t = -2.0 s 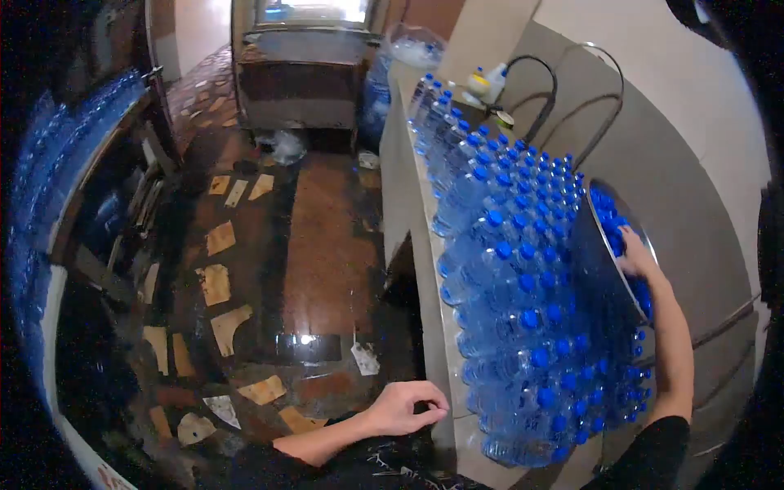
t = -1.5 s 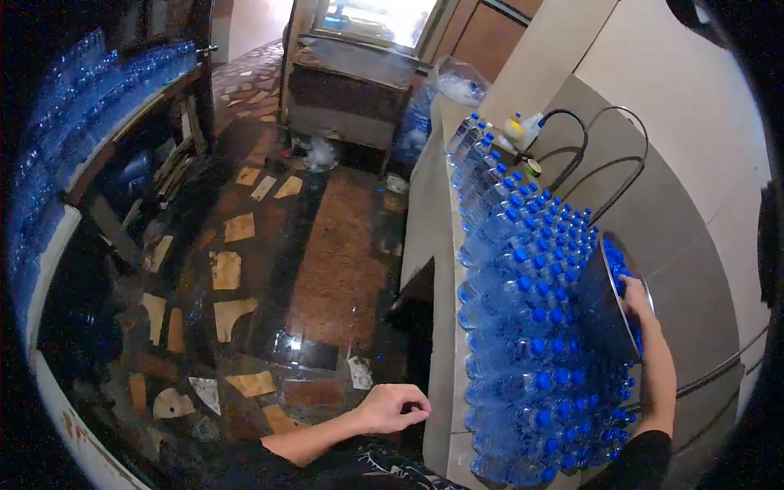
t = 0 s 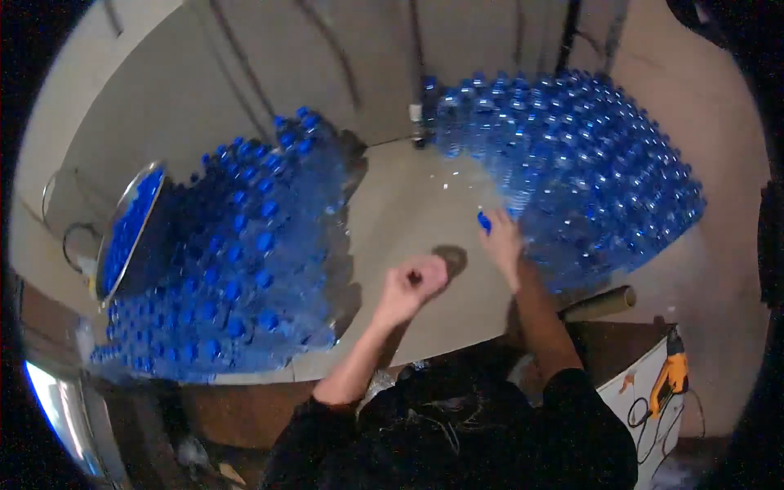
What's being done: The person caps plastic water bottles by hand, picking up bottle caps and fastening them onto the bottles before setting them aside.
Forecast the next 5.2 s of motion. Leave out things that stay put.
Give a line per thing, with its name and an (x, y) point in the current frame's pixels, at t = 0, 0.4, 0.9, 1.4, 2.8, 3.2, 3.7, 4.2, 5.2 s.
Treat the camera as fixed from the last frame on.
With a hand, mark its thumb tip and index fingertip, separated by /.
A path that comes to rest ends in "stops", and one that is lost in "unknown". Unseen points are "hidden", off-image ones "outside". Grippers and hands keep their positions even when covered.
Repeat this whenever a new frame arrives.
clear plastic water bottle: (448, 122) (459, 114) (444, 140) (378, 282) (366, 295) (373, 283) (396, 263) (396, 269) (314, 206)
blue bottle cap: hidden hidden hidden hidden (351, 276) (368, 248) hidden hidden hidden
left hand: (443, 275)/(440, 272) (460, 121)/(438, 93) (442, 140)/(413, 120) (405, 274)/(374, 235) (408, 269)/(397, 237) (411, 246)/(380, 233) (423, 240)/(400, 230) (430, 270)/(427, 240) (369, 220)/(340, 206)
right hand: (483, 230)/(485, 216) (482, 223)/(490, 206) (483, 252)/(486, 231) (451, 233)/(448, 222) (380, 262)/(363, 251) (364, 250)/(386, 228) (392, 227)/(413, 230) (401, 244)/(413, 231) (331, 192)/(337, 180)

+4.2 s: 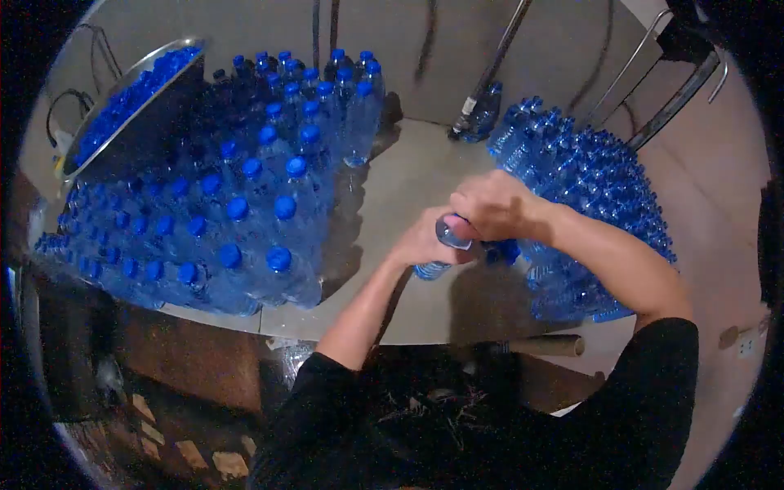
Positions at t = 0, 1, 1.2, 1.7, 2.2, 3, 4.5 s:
clear plastic water bottle: (441, 246) (373, 153) hidden hidden hidden (351, 145) (351, 145)
clear plastic water bottle: (483, 113) (483, 113) (483, 113) (487, 117) (508, 130) (439, 254) (450, 250)
blue bottle cap: hidden hidden hidden hidden hidden (483, 234) (471, 219)
left hand: (464, 258)/(468, 228) (402, 188)/(377, 163) (482, 146)/(470, 129) (506, 89)/(488, 81) (539, 100)/(520, 83) (482, 239)/(470, 219) (480, 260)/(476, 218)
right hand: (453, 223)/(465, 214) (395, 142)/(401, 133) (482, 264)/(485, 262) (491, 296)/(493, 290) (492, 264)/(500, 248) (485, 248)/(486, 228) (463, 224)/(473, 218)

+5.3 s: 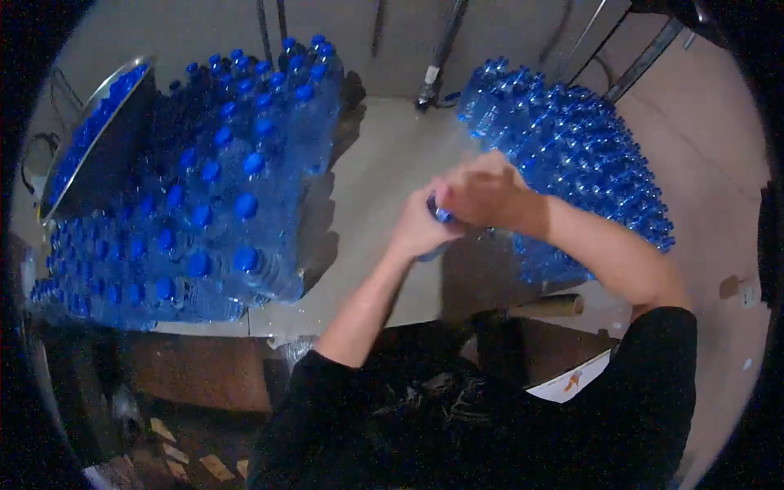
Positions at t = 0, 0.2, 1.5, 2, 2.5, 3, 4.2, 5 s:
clear plastic water bottle: (437, 225) (439, 226) hidden hidden (316, 158) (316, 158) hidden hidden
clear plastic water bottle: hidden hidden (582, 254) (471, 237) (422, 227) (413, 232) (417, 224) (436, 235)
blue bottle cap: hidden hidden hidden hidden (462, 206) (438, 192) (434, 167) hidden
left hand: (470, 221)/(456, 192) (475, 204)/(450, 187) (583, 270)/(591, 234) (480, 258)/(473, 212) (437, 243)/(418, 183) (449, 220)/(444, 187) (451, 202)/(422, 179) (477, 234)/(474, 195)
right hand: (442, 199)/(460, 191) (447, 198)/(468, 193) (531, 322)/(531, 318) (500, 244)/(501, 230) (464, 214)/(465, 201) (445, 204)/(440, 183) (419, 185)/(441, 171) (455, 200)/(468, 187)

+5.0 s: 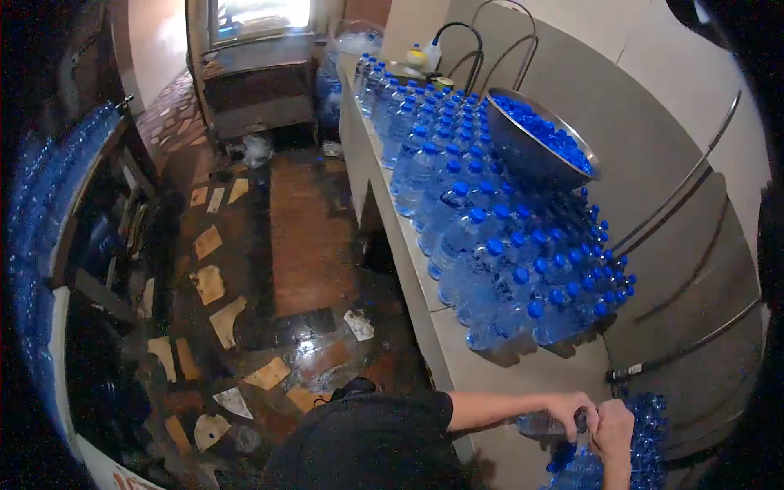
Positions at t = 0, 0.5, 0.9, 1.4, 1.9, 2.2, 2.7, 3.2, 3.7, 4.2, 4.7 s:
clear plastic water bottle: (549, 423) (548, 427) (547, 424) (557, 328) stops
clear plastic water bottle: hidden hidden hidden hidden outside outside (571, 425) (572, 423) (560, 418) stops
blue bottle cap: hidden hidden (592, 416) (588, 311) stops
blue bottle cap: hidden hidden hidden hidden hidden hidden (555, 463) (603, 444) (598, 414) stops
left hand: (568, 442)/(589, 428) (569, 445)/(587, 427) (578, 427)/(586, 405) (535, 374)/(547, 349) outside/(606, 470) outside (561, 439)/(590, 416) (582, 441)/(605, 420) (577, 436)/(590, 426) stops
right hand: (590, 414)/(599, 417) (586, 416)/(593, 419) (590, 401)/(596, 415) (589, 314)/(594, 318) outside outside (545, 466)/(556, 462) (593, 452)/(602, 443) (595, 423)/(600, 410) stops

